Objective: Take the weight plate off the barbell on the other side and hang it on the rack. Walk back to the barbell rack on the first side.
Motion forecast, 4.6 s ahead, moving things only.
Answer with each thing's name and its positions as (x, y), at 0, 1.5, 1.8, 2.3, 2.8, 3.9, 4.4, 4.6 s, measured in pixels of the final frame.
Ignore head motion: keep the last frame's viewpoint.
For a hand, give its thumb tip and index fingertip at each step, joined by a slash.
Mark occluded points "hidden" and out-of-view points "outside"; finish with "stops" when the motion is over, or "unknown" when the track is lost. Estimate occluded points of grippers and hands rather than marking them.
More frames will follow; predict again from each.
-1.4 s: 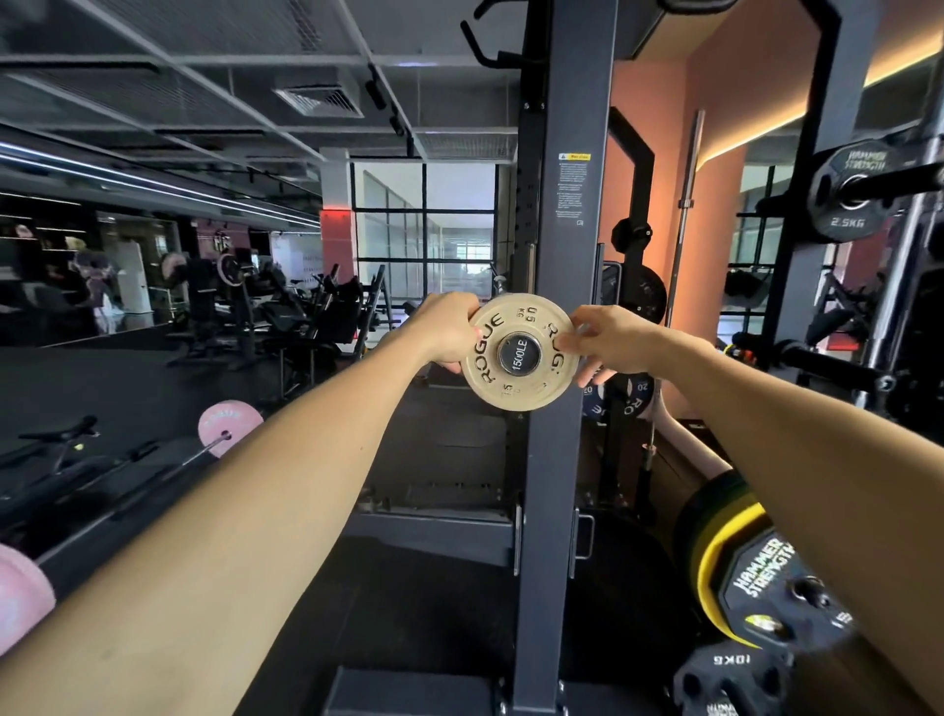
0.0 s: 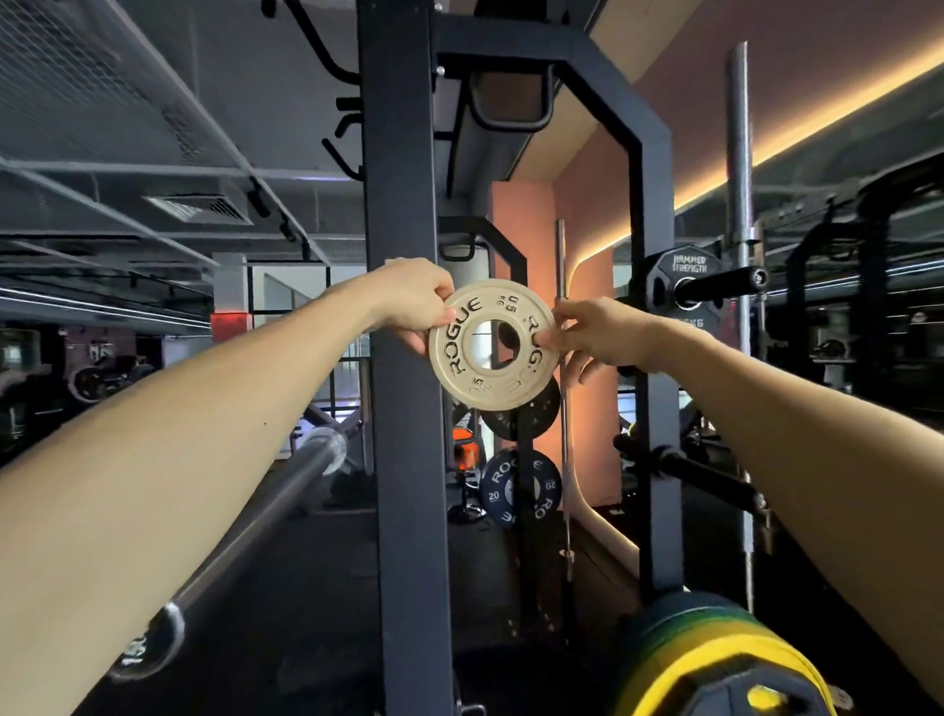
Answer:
small cream Rogue weight plate: (494, 345) (810, 285) (771, 280) (721, 289) (706, 293) (769, 297) hidden hidden
left hand: (450, 310)/(452, 317) (744, 261)/(742, 266) (714, 257)/(713, 259) (673, 276)/(666, 279) (660, 277)/(655, 273) (729, 465)/(673, 451) outside outside
right hand: (537, 338)/(542, 346) (810, 275)/(813, 280) (778, 270)/(785, 275) (726, 283)/(738, 292) (711, 285)/(726, 299) (779, 450)/(753, 435) outside outside

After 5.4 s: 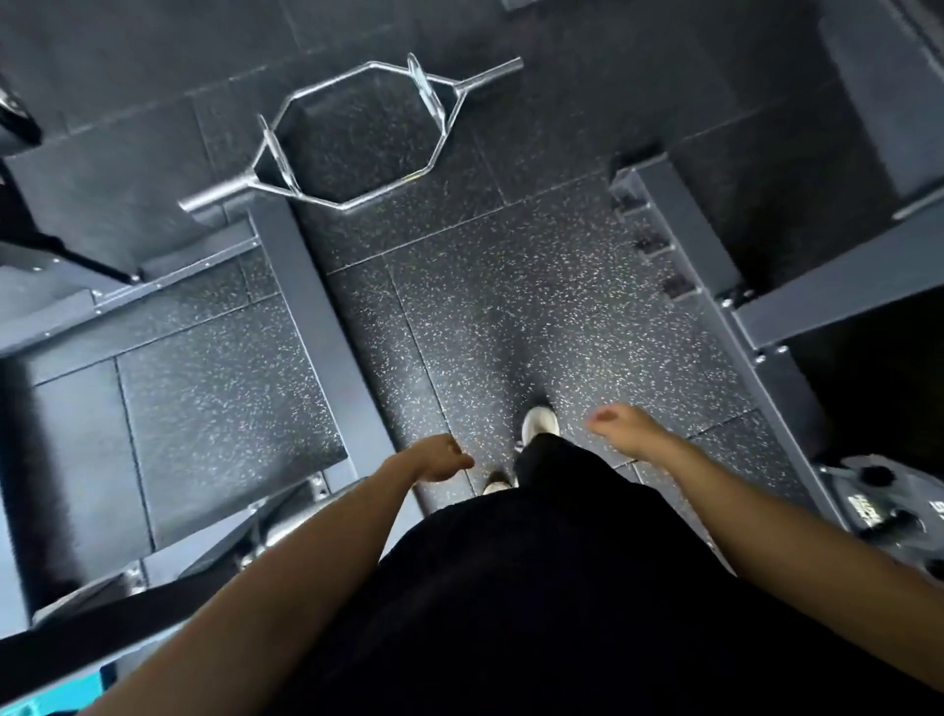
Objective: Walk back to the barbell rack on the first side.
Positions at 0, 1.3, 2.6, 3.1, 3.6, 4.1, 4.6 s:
left hand: (473, 458)/(455, 464) outside outside outside outside outside outside
right hand: (584, 423)/(589, 421) outside/(561, 7) outside outside outside outside outside

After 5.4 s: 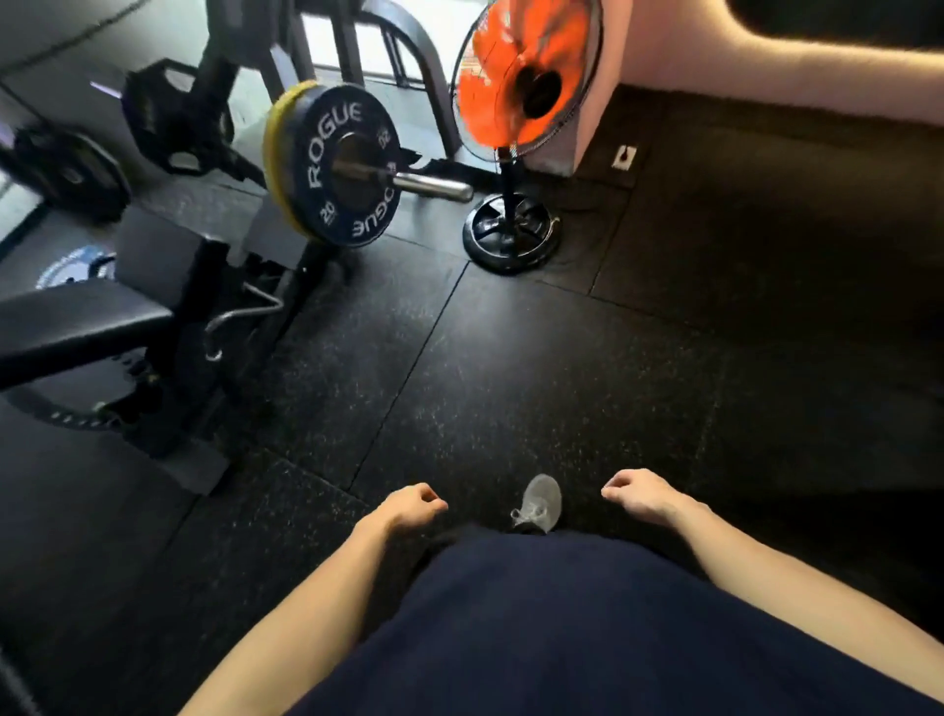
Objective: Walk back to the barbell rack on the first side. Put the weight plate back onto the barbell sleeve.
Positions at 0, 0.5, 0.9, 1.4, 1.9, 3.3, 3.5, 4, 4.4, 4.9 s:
left hand: (443, 504)/(436, 507) (483, 291)/(479, 296) (535, 175)/(529, 184) (659, 120)/(653, 122) (771, 84)/(761, 95) outside outside unknown
right hand: (601, 492)/(601, 495) (610, 314)/(608, 320) (642, 226)/(639, 235) (740, 188)/(733, 199) (774, 177)/(767, 192) outside outside unknown

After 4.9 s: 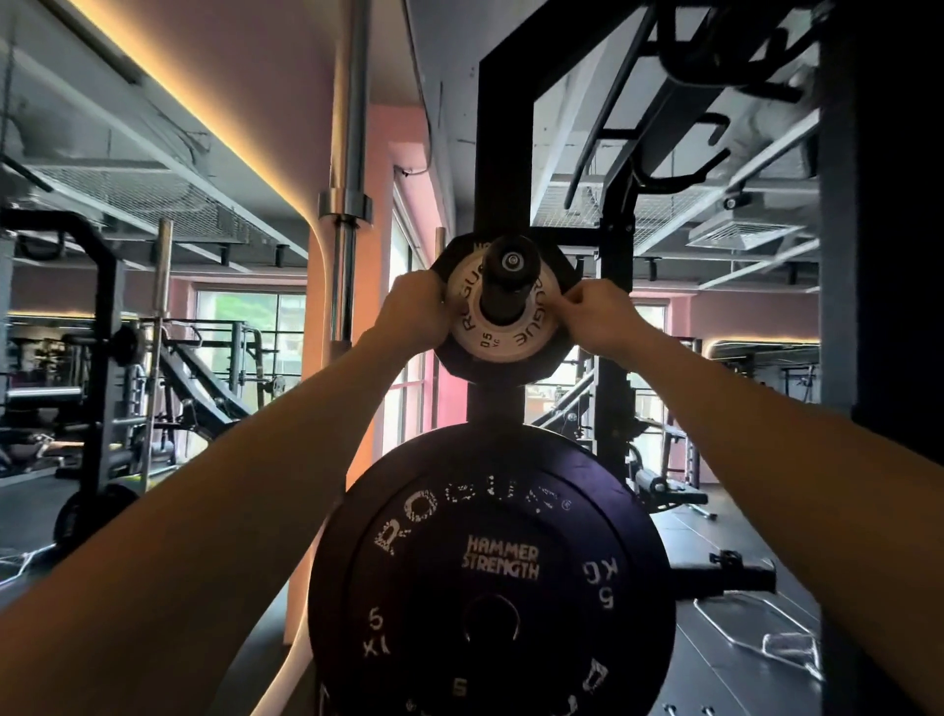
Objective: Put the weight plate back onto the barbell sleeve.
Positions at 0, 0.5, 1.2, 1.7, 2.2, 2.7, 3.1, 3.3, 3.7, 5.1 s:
small cream Rogue weight plate: (503, 304) (505, 298) (523, 322) (835, 405) outside hidden hidden hidden outside outside
left hand: (459, 288)/(442, 306) (462, 287)/(444, 304) (470, 336)/(467, 311) outside unknown
right hand: (545, 291)/(567, 328) (548, 288)/(561, 297) (672, 313)/(683, 329) outside unknown

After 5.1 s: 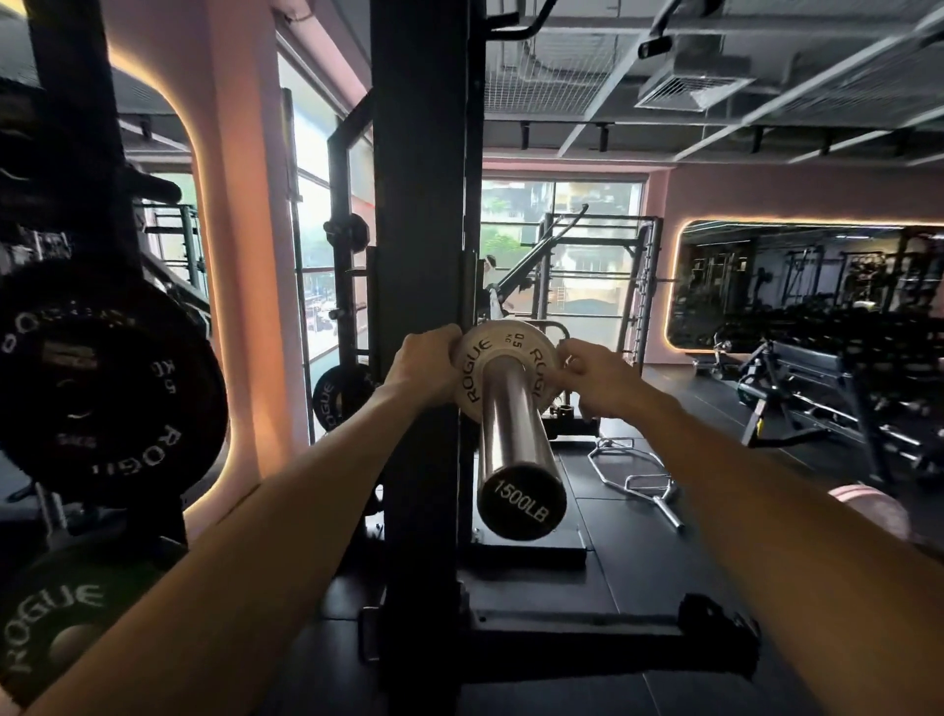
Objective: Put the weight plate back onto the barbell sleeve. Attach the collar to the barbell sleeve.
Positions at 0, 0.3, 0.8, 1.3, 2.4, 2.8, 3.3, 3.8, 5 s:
small cream Rogue weight plate: (506, 368) (504, 356) (503, 346) stops
black barbell collar: (702, 614) (702, 614) (702, 614) (702, 614) (702, 614) (702, 614) (702, 614) (702, 614) (772, 584)
left hand: (451, 366)/(459, 359) (458, 352)/(462, 348) (465, 340)/(466, 337) (468, 340)/(469, 336) (508, 456)/(486, 425) (625, 496)/(587, 470) (770, 542)/(721, 513) (726, 590)/(707, 572) (748, 590)/(757, 587)
right hand: (546, 370)/(559, 372) (538, 361)/(551, 361) (536, 351)/(542, 351) (536, 349)/(539, 348) (592, 441)/(615, 419) (736, 512)/(755, 475) (876, 561)/(881, 529) (786, 602)/(793, 589) (808, 590)/(801, 585)

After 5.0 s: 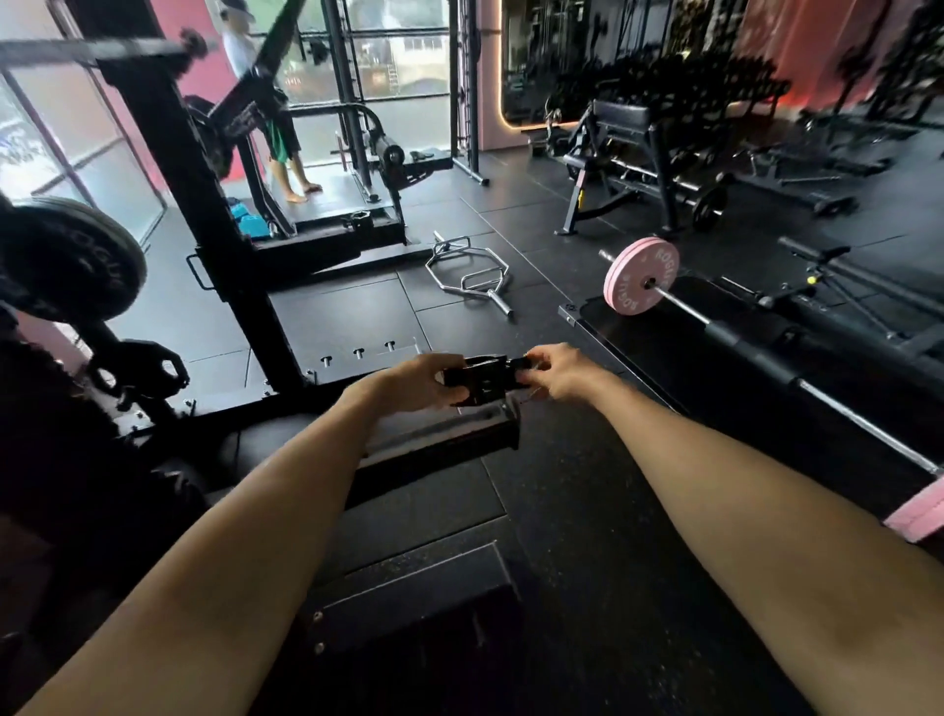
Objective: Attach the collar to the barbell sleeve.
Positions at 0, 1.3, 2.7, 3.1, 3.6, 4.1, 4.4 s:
black barbell collar: (488, 379) hidden hidden outside outside outside outside

